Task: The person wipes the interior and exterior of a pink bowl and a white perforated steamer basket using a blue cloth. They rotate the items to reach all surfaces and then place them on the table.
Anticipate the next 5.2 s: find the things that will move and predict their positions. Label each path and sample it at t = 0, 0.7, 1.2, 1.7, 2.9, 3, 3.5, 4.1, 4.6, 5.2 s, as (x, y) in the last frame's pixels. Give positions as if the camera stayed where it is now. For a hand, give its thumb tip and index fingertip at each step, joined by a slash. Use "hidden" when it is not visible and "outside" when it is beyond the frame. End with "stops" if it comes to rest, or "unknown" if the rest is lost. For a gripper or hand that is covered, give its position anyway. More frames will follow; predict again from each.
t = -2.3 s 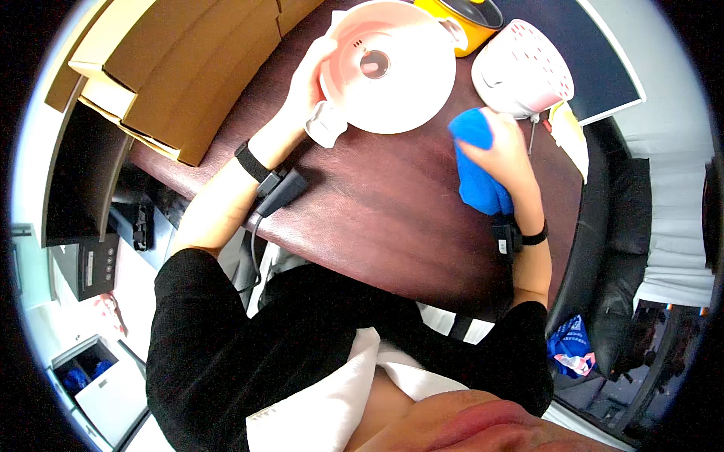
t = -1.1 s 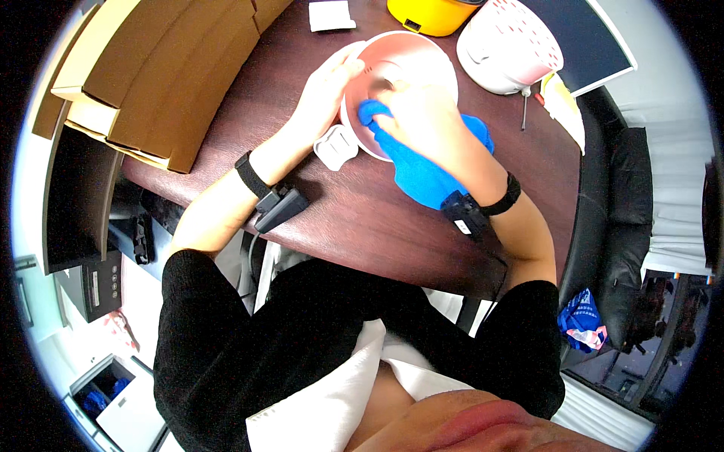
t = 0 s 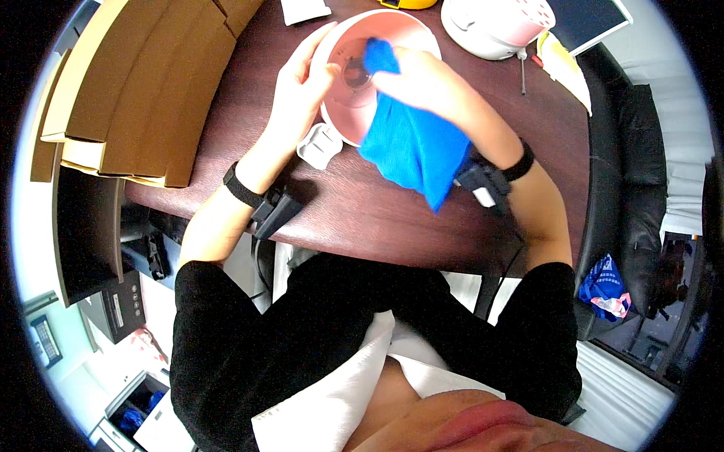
pink bowl with white handles: (368, 75) (374, 77) (363, 77) (363, 69) (361, 69) (355, 71) (359, 69) (364, 70) (361, 67) (356, 61)
blue cloth: (409, 136) (419, 119) (404, 124) (481, 75) (447, 79) (442, 77) (421, 110) (458, 112) (451, 101) (438, 91)
left hand: (337, 64)/(335, 27) (338, 63)/(337, 21) (333, 66)/(334, 16) (332, 54)/(324, 14) (337, 54)/(328, 13) (340, 60)/(329, 12) (341, 63)/(326, 15) (344, 66)/(325, 17) (340, 62)/(324, 14) (326, 54)/(317, 17)
right hand: (371, 87)/(388, 66) (358, 86)/(351, 71) (367, 73)/(360, 46) (472, 73)/(448, 43) (422, 62)/(423, 31) (396, 58)/(392, 35) (366, 77)/(382, 69) (393, 78)/(401, 56) (376, 78)/(377, 72) (367, 97)/(365, 89)

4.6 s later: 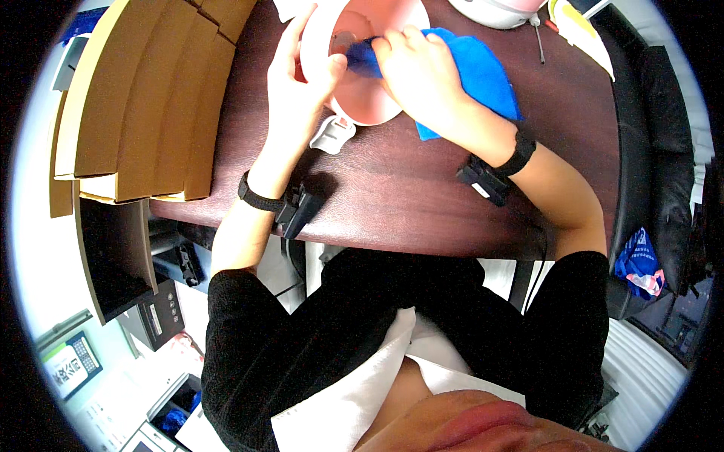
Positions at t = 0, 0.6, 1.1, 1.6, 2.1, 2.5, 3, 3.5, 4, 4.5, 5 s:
pink bowl with white handles: (362, 54) (357, 49) (356, 48) (372, 37) (358, 45) (364, 43) (368, 45) (359, 50) (370, 55) (368, 56) (375, 58)
blue cloth: (466, 77) (451, 68) (450, 68) (404, 127) (463, 64) (452, 83) (395, 127) (462, 61) (573, 89) (631, 156) (520, 94)
left hand: (338, 53)/(313, 6) (323, 47)/(307, 10) (329, 52)/(300, 9) (337, 51)/(307, 9) (328, 51)/(301, 8) (337, 52)/(306, 8) (344, 58)/(319, 10) (316, 36)/(305, 9) (313, 32)/(314, 13) (315, 33)/(315, 14) (322, 34)/(325, 13)
right hand: (383, 62)/(383, 56) (377, 83)/(373, 76) (366, 88)/(362, 78) (325, 82)/(329, 70) (383, 68)/(382, 62) (362, 91)/(367, 86) (330, 44)/(337, 37) (451, 28)/outside (604, 67)/(596, 47) (658, 137)/(656, 118) (537, 143)/(533, 110)

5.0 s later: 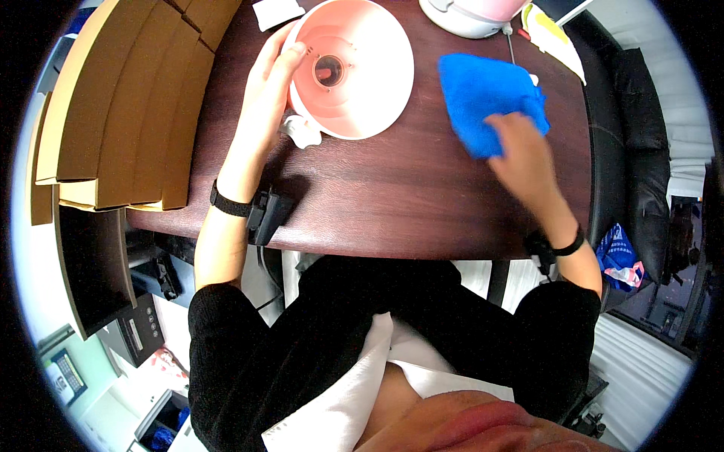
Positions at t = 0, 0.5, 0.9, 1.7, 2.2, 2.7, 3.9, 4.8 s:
pink bowl with white handles: (350, 68) (345, 70) (346, 73) (344, 70) (342, 73) (333, 74) (335, 75) (341, 73)
blue cloth: (490, 99) (482, 108) (488, 108) (487, 102) (490, 95) (396, 60) (385, 91) (392, 73)
left hand: (300, 44)/(303, 23) (293, 43)/(300, 25) (292, 41)/(299, 24) (288, 38)/(301, 26) (292, 40)/(302, 27) (309, 54)/(306, 22) (314, 69)/(303, 23) (303, 57)/(303, 25)
right hand: (507, 145)/(502, 115) (520, 110)/(538, 106) (537, 118)/(544, 107) (468, 167)/(478, 119) (505, 136)/(500, 110) (373, 71)/(372, 36) (327, 78)/(334, 58) (338, 112)/(331, 100)

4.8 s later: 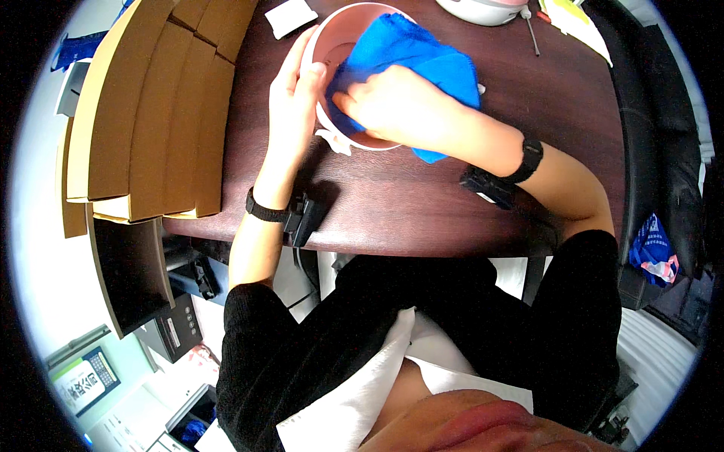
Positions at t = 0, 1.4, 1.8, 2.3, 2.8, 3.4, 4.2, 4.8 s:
pink bowl with white handles: (360, 75) (369, 72) (358, 77) (361, 77) (376, 80) (374, 85) (353, 72) (376, 72)
blue cloth: (413, 70) (414, 129) (411, 125) (423, 114) (435, 146) (416, 132) (553, 78) (457, 103)
left hand: (319, 63)/(316, 30) (337, 78)/(317, 28) (350, 79)/(324, 28) (344, 76)/(316, 27) (354, 88)/(330, 30) (358, 89)/(332, 31) (313, 58)/(298, 25) (399, 36)/(373, 8)
right hand: (363, 113)/(354, 101) (348, 124)/(364, 110) (365, 64)/(364, 65) (382, 64)/(388, 40) (408, 97)/(426, 80) (369, 98)/(350, 66) (560, 72)/(571, 44) (401, 91)/(402, 59)

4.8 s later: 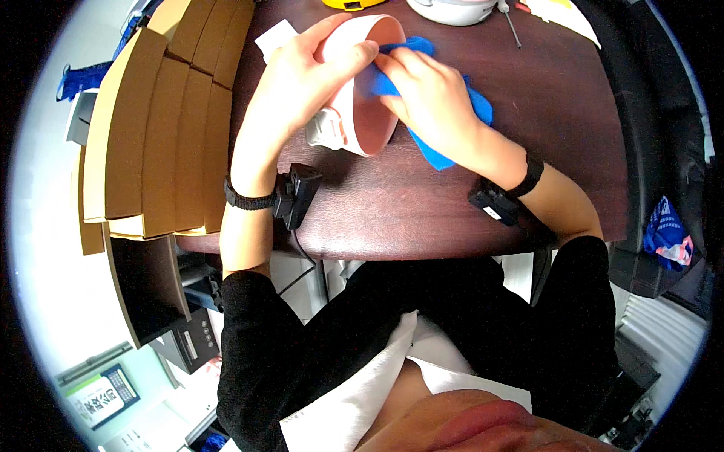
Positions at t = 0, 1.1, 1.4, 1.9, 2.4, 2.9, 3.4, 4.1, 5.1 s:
pink bowl with white handles: (355, 86) (359, 81) (350, 87) (371, 90) (405, 47) (415, 69) (408, 53) (382, 68) (384, 107)
blue cloth: (439, 106) (426, 143) (430, 114) (428, 153) (437, 108) (413, 125) (406, 113) (452, 90) (415, 54)
left hand: (370, 50)/(348, 25) (353, 41)/(347, 23) (335, 58)/(323, 31) (389, 122)/(346, 45) (353, 83)/(338, 58) (361, 51)/(351, 17) (363, 68)/(337, 20) (319, 50)/(325, 29) (338, 57)/(355, 45)
right hand: (385, 100)/(381, 70) (381, 139)/(375, 118) (375, 139)/(380, 124) (395, 53)/(377, 70) (421, 26)/(401, 44) (401, 40)/(381, 42) (400, 30)/(380, 36) (409, 130)/(391, 111) (394, 77)/(374, 56)

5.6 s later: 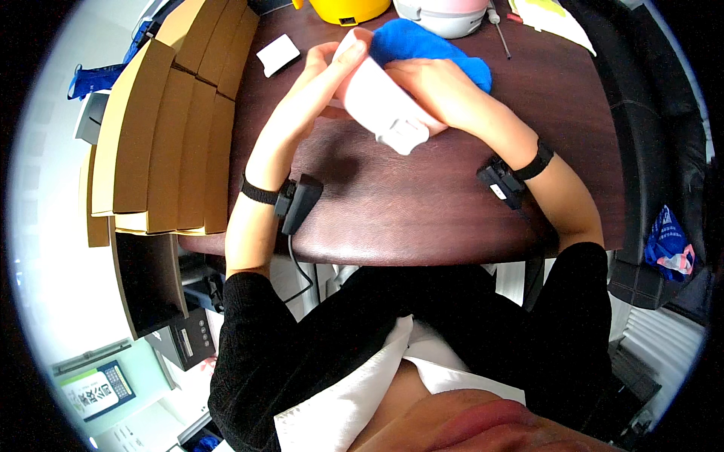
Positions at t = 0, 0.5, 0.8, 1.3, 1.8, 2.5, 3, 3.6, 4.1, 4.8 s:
pink bowl with white handles: (379, 93) (378, 77) (367, 76) (347, 70) (352, 73) (351, 75) (354, 71) (345, 81) (354, 73) (341, 85)
blue cloth: (428, 52) (435, 59) (428, 78) (412, 82) (409, 114) (410, 113) (398, 141) (421, 61) (404, 131) (436, 80)
left hand: (360, 48)/(338, 49) (412, 97)/(338, 40) (361, 83)/(336, 25) (333, 61)/(325, 20) (343, 59)/(347, 21) (337, 62)/(345, 18) (337, 65)/(344, 19) (337, 65)/(345, 18) (336, 60)/(347, 17) (315, 61)/(328, 23)
right hand: (400, 93)/(387, 78) (384, 94)/(389, 84) (392, 105)/(379, 83) (375, 107)/(361, 89) (376, 117)/(352, 107) (374, 116)/(351, 108) (355, 121)/(340, 116) (369, 70)/(360, 64) (362, 115)/(351, 112) (417, 24)/(405, 24)

